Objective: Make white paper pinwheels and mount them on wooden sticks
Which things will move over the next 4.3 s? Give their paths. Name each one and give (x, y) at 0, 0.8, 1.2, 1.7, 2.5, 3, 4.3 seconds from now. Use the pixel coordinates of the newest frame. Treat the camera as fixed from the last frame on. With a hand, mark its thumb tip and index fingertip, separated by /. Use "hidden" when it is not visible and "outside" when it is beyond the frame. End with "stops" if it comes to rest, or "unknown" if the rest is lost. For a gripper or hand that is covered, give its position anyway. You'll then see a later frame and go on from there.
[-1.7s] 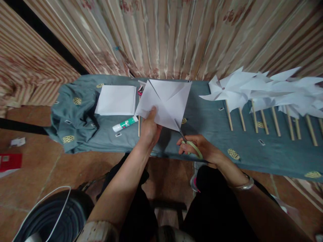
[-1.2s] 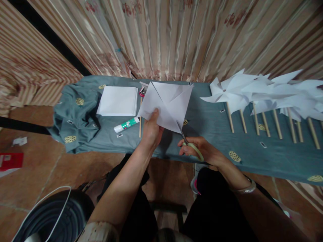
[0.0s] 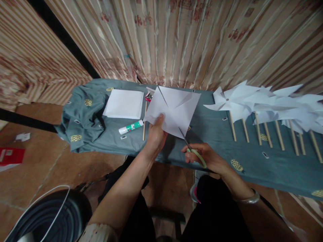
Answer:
white paper square with diagonal slits: (172, 110) (172, 110) (172, 110) (175, 113) (175, 113) (177, 115) (181, 116)
left hand: (163, 114)/(162, 107) (163, 114)/(162, 108) (163, 114)/(162, 107) (167, 116)/(166, 109) (167, 116)/(165, 109) (169, 118)/(169, 111) (172, 121)/(172, 113)

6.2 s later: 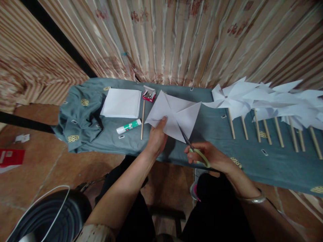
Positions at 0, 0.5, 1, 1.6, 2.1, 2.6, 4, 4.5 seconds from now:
white paper square with diagonal slits: (173, 116) (169, 122) (177, 129) (176, 130) (172, 130) (175, 130) stops
scissors with pale green handles: (191, 146) (213, 135) (210, 128) (209, 127) (212, 127) stops
green and white glue stick: (129, 126) (129, 126) (129, 126) (129, 126) (129, 126) (129, 127) (192, 122) (181, 122)
left hand: (166, 117)/(165, 109) (163, 118)/(164, 114) (177, 127)/(175, 125) (167, 132)/(168, 118) (159, 130)/(165, 123) (128, 131)/(131, 125) (166, 143)/(177, 134) (168, 140)/(178, 135)
right hand: (184, 158)/(187, 158) (205, 143)/(210, 135) (209, 135)/(214, 125) (210, 130)/(213, 125) (174, 127)/(171, 123) (175, 126)/(172, 123) (185, 124)/(187, 121) (174, 126)/(178, 121)

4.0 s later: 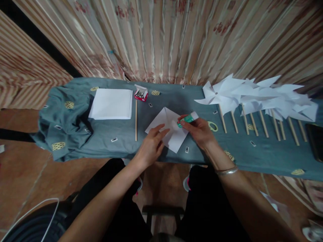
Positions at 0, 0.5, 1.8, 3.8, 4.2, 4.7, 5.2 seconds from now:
green and white glue stick: (186, 120) (176, 120) (174, 122) (175, 121) (174, 122) (173, 122) (190, 110)
right hand: (180, 122)/(181, 119) (169, 125)/(172, 120) (171, 129)/(169, 124) (171, 128)/(171, 125) (171, 129)/(171, 126) (170, 128)/(170, 125) (188, 111)/(188, 110)

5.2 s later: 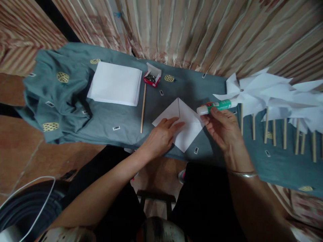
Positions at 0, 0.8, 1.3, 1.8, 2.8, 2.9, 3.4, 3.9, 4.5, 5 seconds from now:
green and white glue stick: (216, 107) (188, 124) (181, 126) (143, 113) (124, 114) stops
left hand: (170, 134)/(183, 124) (177, 136)/(180, 118) (175, 135)/(178, 119) (143, 118)/(143, 109) (177, 145)/(181, 137) (177, 146)/(180, 140) (176, 138)/(178, 139) (174, 133)/(174, 135) stops
right hand: (211, 107)/(210, 105) (187, 128)/(185, 122) (176, 130)/(177, 125) (189, 125)/(190, 117) (189, 148)/(187, 134) (189, 149)/(187, 135) (185, 144)/(185, 134) (186, 138)/(181, 129) (186, 138)/(179, 128) (184, 137)/(177, 129)

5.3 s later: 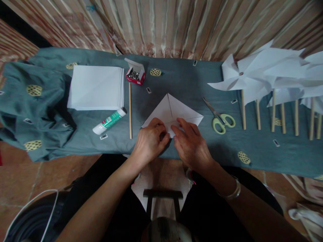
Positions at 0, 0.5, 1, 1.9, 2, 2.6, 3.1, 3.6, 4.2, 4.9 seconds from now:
right hand: (176, 137)/(169, 128) (176, 136)/(169, 126) (177, 134)/(171, 123) (186, 129)/(181, 120) (184, 132)/(178, 124) (181, 135)/(172, 128) (180, 133)/(171, 126) stops

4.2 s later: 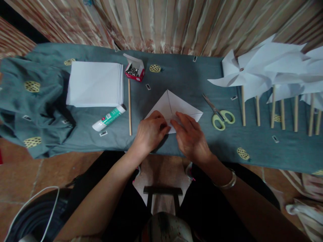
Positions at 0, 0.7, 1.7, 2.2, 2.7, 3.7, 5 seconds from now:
white paper square with diagonal slits: (172, 114) (171, 113) (171, 114) (171, 118) (169, 127) (167, 122) (167, 122)
left hand: (168, 127)/(167, 129) (168, 126)/(167, 128) (168, 133)/(169, 131) (167, 133)/(168, 130) (148, 133)/(160, 128) (167, 143)/(169, 141) (168, 144)/(174, 143)
right hand: (177, 131)/(169, 122) (177, 129)/(169, 121) (179, 123)/(169, 121) (189, 112)/(184, 100) (194, 138)/(187, 134) (178, 136)/(175, 131) (174, 135)/(166, 130)

